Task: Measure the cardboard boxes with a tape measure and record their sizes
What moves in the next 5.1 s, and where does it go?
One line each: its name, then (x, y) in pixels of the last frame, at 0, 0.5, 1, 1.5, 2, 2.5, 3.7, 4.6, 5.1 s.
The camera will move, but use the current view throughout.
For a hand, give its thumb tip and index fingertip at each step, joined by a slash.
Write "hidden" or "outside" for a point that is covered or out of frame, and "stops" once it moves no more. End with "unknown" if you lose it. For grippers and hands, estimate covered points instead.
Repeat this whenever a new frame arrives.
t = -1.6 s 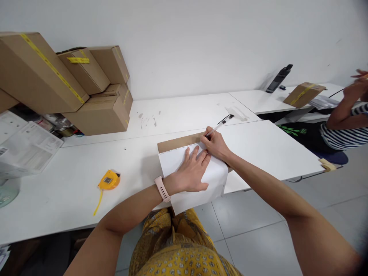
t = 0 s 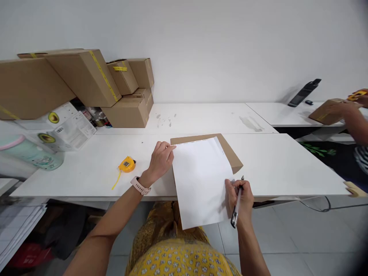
white sheet of paper: (203, 182) (203, 179) (204, 181) (203, 183) (206, 182) hidden (252, 183) stops
clear pen with black cap: (237, 204) (238, 204) (239, 204) (238, 204) (246, 203) hidden hidden hidden hidden
yellow tape measure: (127, 164) (127, 164) (127, 164) (127, 164) (127, 164) (127, 164) (134, 164) (147, 159) (152, 150)
left hand: (170, 151)/(176, 149) (170, 152)/(179, 148) (173, 150)/(186, 148) (180, 145)/(197, 144) (185, 134)/(201, 128) (185, 177)/(191, 163) (141, 166)/(135, 158) (146, 165)/(153, 154) (153, 149)/(158, 149)
right hand: (227, 181)/(234, 188) (227, 180)/(235, 188) (227, 181)/(235, 188) (227, 181)/(234, 189) (234, 177)/(241, 185) unknown

